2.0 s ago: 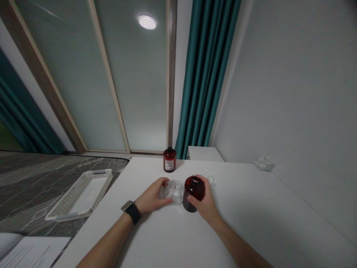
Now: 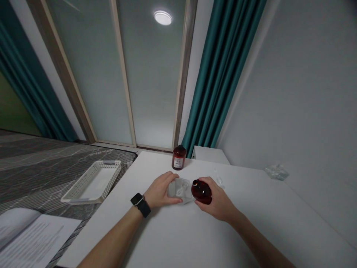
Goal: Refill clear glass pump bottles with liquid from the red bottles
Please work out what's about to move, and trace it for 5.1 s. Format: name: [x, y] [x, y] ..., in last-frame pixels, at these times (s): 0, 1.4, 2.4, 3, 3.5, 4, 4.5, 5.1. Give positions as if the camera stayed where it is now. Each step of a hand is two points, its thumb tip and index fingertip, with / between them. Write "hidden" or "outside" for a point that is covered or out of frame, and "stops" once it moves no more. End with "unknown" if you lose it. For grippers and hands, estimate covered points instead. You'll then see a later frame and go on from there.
dark red refill bottle: [204, 194] [210, 200] [211, 197] [211, 195] stops
clear square glass bottle: [181, 191] [186, 197] stops
left hand: [182, 201]/[180, 180] [187, 209]/[185, 187] [189, 209]/[186, 185] stops
right hand: [198, 201]/[197, 181] [208, 210]/[199, 191] [211, 206]/[200, 188] [210, 203]/[200, 188] stops

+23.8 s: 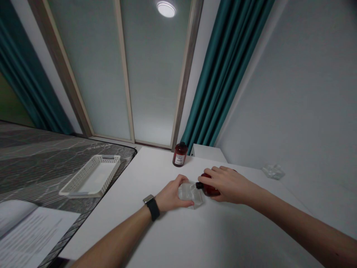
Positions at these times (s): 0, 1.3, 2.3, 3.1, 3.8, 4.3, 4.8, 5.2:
right hand: [211, 193]/[203, 184] [211, 194]/[201, 182] [211, 194]/[201, 182] [212, 193]/[201, 182] [212, 192]/[201, 181] [211, 193]/[201, 182] [209, 196]/[203, 172] [213, 184]/[215, 169]

